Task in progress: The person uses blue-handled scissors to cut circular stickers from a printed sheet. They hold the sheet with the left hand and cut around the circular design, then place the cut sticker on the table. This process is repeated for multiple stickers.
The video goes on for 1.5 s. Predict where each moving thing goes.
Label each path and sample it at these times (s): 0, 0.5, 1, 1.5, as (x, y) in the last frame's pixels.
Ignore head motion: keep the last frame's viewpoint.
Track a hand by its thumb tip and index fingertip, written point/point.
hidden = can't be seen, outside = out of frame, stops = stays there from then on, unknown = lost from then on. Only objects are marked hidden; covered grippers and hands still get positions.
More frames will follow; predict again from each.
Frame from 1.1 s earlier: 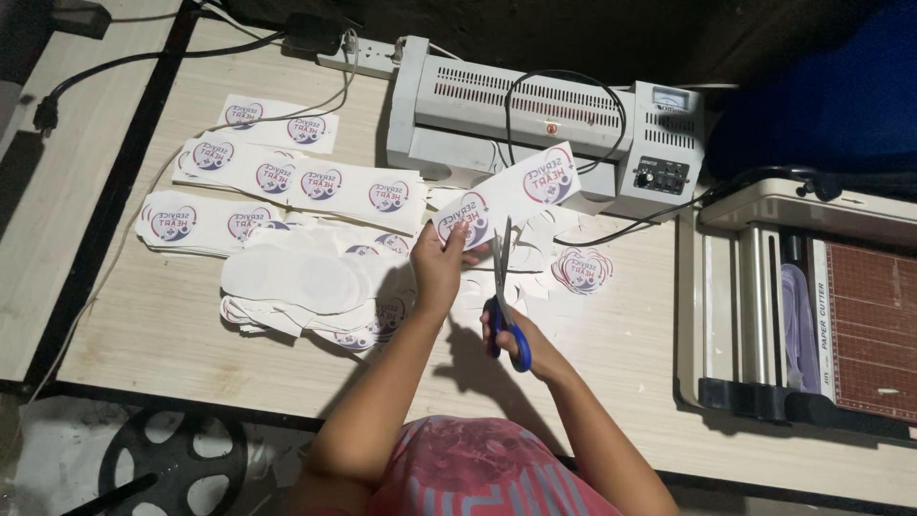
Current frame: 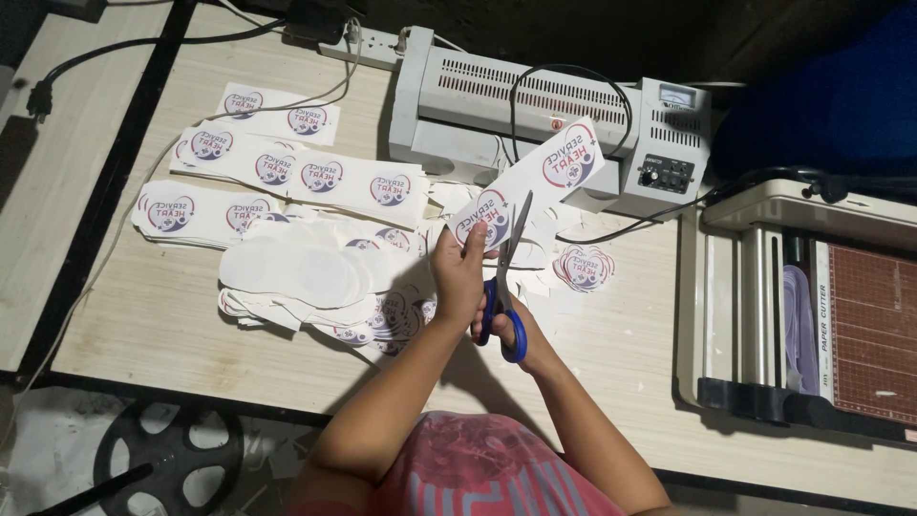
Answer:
white sticker sheet with two round logos: (524, 188) (524, 188) (518, 199) (517, 208)
right hand: (501, 322)/(480, 304) (488, 312)/(488, 308) (490, 307)/(490, 300) (491, 305)/(498, 301)

